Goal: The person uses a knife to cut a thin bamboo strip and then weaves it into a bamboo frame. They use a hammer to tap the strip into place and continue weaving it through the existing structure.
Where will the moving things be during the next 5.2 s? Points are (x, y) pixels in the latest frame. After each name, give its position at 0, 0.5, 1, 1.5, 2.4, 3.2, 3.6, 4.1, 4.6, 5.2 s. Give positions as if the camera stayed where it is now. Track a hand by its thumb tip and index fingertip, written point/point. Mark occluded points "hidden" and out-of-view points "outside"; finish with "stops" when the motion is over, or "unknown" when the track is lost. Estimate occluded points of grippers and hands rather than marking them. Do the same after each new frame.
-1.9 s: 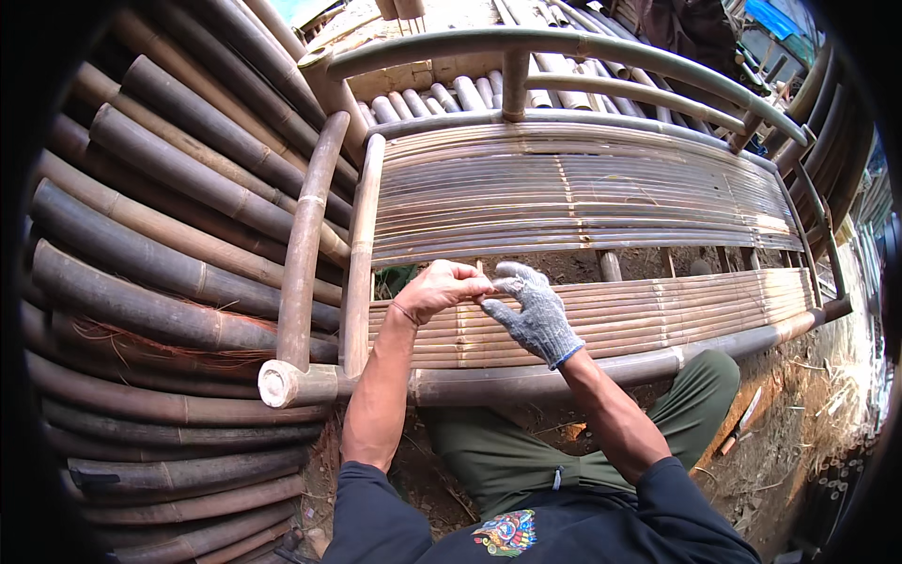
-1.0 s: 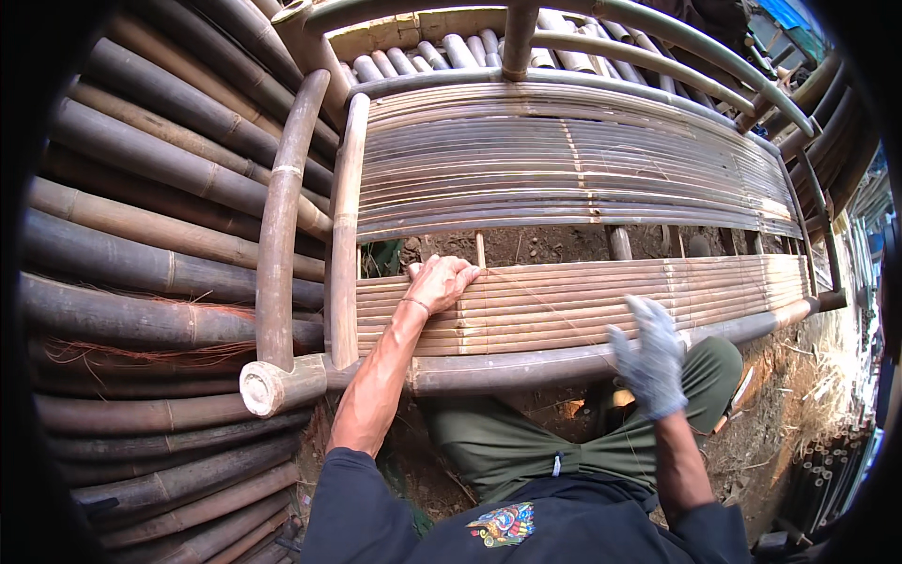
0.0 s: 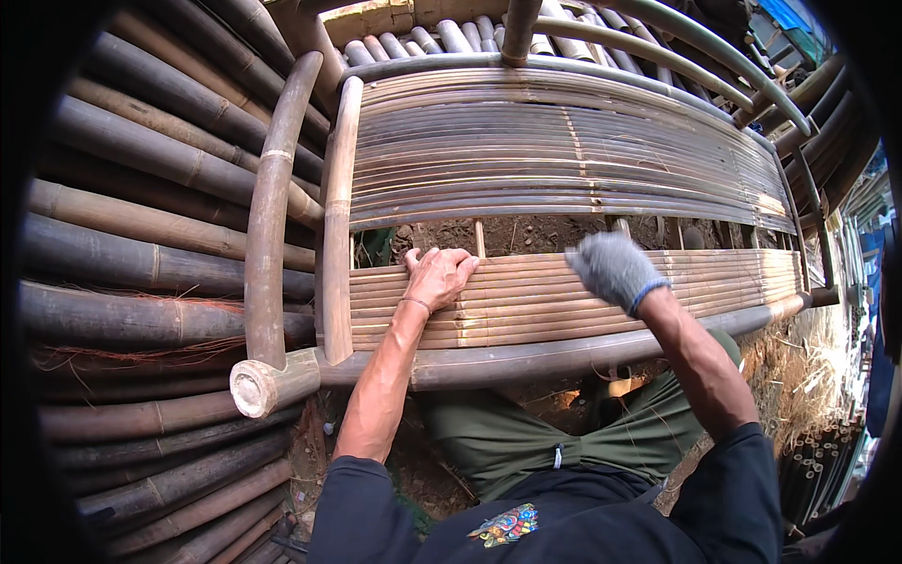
long dark bamboo slat: (620, 211) (620, 211) (640, 221) (641, 244) (618, 242) (631, 245) (627, 246) (621, 248) (638, 248) (625, 248)
thin reddish binding strip: (524, 262) (509, 303) hidden hidden hidden (493, 277) (493, 277) (493, 277) (511, 247) (535, 207)
left hand: (477, 258)/(471, 269) (475, 264)/(468, 264) (464, 238)/(450, 227) (463, 249)/(449, 255) (481, 243)/(470, 241) (419, 250)/(404, 259) (424, 252)/(407, 258) (448, 250)/(429, 249) (455, 253)/(451, 249) (429, 236)/(443, 237)
right hand: (564, 258)/(578, 269) (550, 367)/(544, 348) (576, 219)/(581, 220) (571, 230)/(573, 242) (587, 239)/(586, 239) (563, 239)/(567, 252) (561, 240)/(563, 251) (555, 240)/(561, 249) (639, 251)/(631, 253) (661, 199)/(668, 208)

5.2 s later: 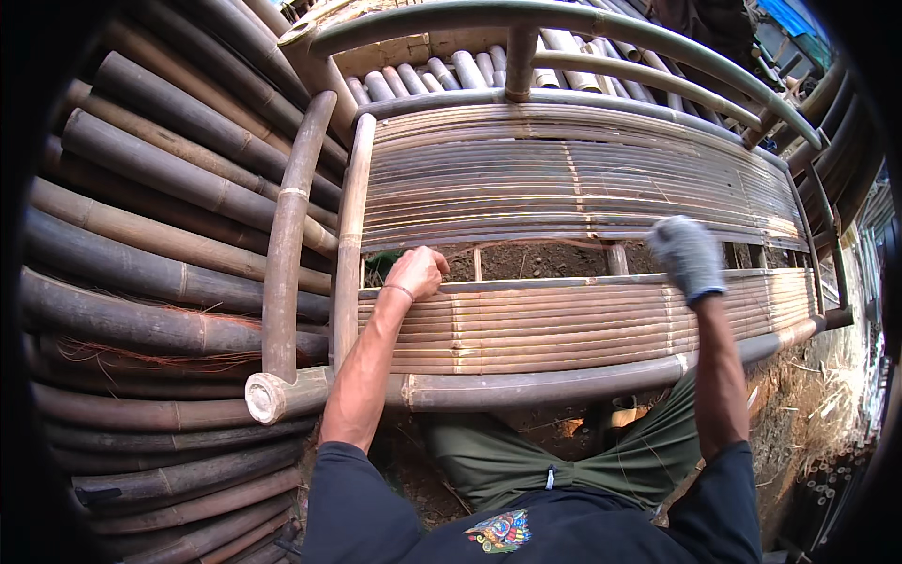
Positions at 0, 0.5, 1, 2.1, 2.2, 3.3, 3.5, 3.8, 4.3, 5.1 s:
thin reddish binding strip: (528, 244) (481, 256) (554, 332) (486, 309) (473, 280) (579, 397) (595, 411) hidden hidden hidden
thin reddish binding strip: hidden hidden hidden hidden hidden hidden hidden hidden (744, 255) (679, 272)
left hand: (434, 268)/(447, 270) (465, 270)/(462, 270) (475, 269)/(478, 270) (477, 280)/(469, 287) (477, 279)/(470, 285) (465, 279)/(458, 283) (454, 273)/(445, 252) (611, 304)/(626, 273) (634, 241)/(644, 244) (679, 269)/(673, 273)
right hand: (654, 232)/(664, 241) (503, 277)/(508, 273) (683, 429)/(673, 439) (504, 330)/(514, 338) (512, 281)/(516, 289) (631, 412)/(626, 402) (733, 463)/(746, 449) (703, 341)/(721, 338) (817, 269)/(814, 273) (685, 280)/(685, 265)

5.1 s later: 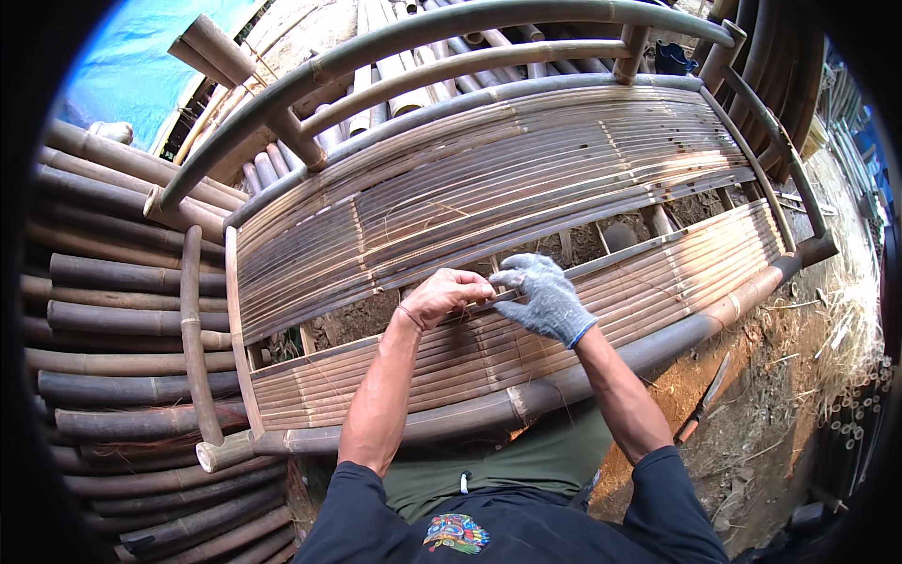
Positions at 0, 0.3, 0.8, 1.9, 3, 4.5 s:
thin reddish binding strip: (493, 292) (552, 322) (607, 356) (551, 284) (520, 321) (501, 330)
left hand: (491, 289)/(492, 294) (491, 276)/(497, 281) (493, 288)/(488, 301) (492, 295)/(490, 297) (478, 303)/(474, 322) (476, 308)/(473, 322)
right hand: (498, 301)/(499, 282) (636, 381)/(631, 381) (782, 441)/(793, 436) (631, 246)/(635, 266) (541, 329)/(551, 323) (500, 334)/(514, 348)

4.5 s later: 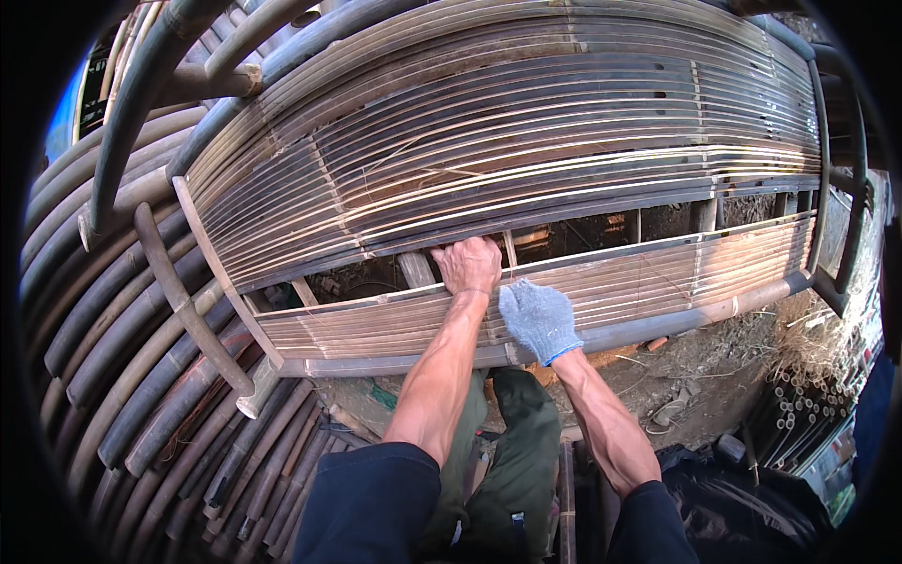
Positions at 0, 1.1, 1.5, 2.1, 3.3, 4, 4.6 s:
thin reddish binding strip: hidden (645, 269) (599, 288) (665, 327) (623, 222) (677, 329) (632, 253)
left hand: (481, 236)/(476, 247) (601, 219)/(593, 215) (601, 222)/(583, 235) (633, 271)/(604, 230) (621, 237)/(616, 236) (608, 215)/(598, 225) (609, 238)/(606, 234)
right hand: (506, 292)/(518, 300) (515, 307)/(508, 299) (596, 338)/(584, 352) (688, 382)/(692, 377) (630, 247)/(632, 222) (760, 455)/(761, 464) (639, 266)/(650, 263)

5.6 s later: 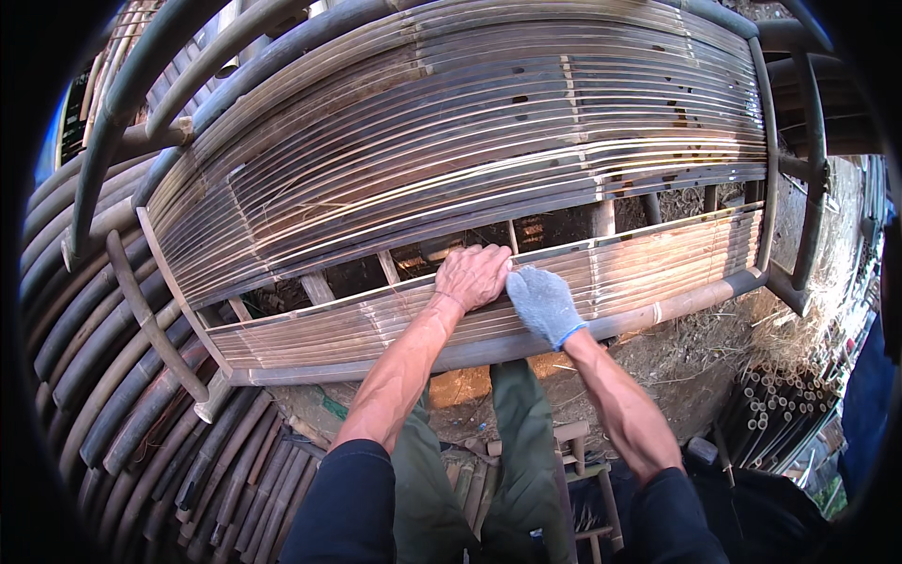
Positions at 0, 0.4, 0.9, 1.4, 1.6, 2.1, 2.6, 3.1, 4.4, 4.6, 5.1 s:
thin reddish binding strip: hidden hidden hidden hidden (706, 286) (725, 215) (684, 191) (756, 286) (730, 228) (780, 226) (712, 254)
left hand: (508, 263)/(500, 260) (494, 254)/(484, 238) (388, 287)/(388, 281) (669, 274)/(681, 250) (704, 291)/(710, 278) (674, 188)/(663, 192) (680, 196)/(675, 199) (698, 196)/(684, 202) (681, 220)/(668, 214) stops
right hand: (520, 282)/(524, 285) (534, 288)/(531, 277) (626, 373)/(623, 375) (687, 274)/(699, 274) (707, 306)/(707, 307) (769, 218)/(767, 215) (695, 203)/(690, 191) (779, 351)/(777, 351) (745, 240)/(735, 250) (817, 224)/(813, 243) (715, 310)/(714, 299)

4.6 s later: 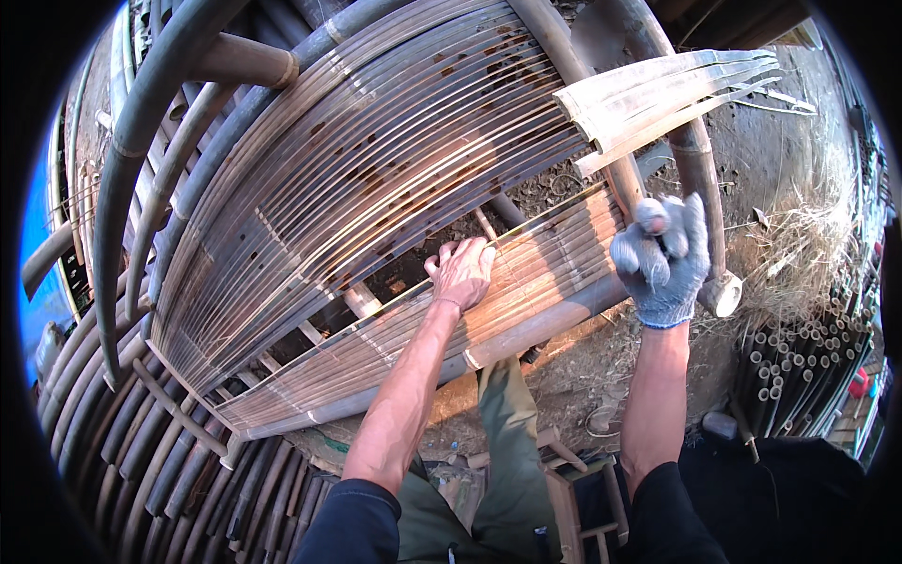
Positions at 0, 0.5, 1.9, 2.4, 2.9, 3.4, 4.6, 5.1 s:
long dark bamboo slat: (335, 295) (335, 295) (271, 335) (291, 346) (297, 363) (346, 321) stops
thin reddish binding strip: (557, 243) (495, 298) hidden hidden hidden (615, 298) (478, 252) (617, 310)
left hand: (490, 250)/(484, 246) (491, 249)/(483, 241) (333, 305)/(318, 297) (356, 326)/(342, 322) (349, 340)/(337, 338) (546, 299)/(548, 259) (471, 259)/(476, 265) (483, 236)/(478, 237)
right hand: (667, 196)/(658, 237) (506, 364)/(502, 352) (539, 197)/(542, 186) (559, 182)/(566, 169) (540, 198)/(540, 197) (685, 347)/(678, 336) (497, 255)/(491, 230) (726, 401)/(718, 404)

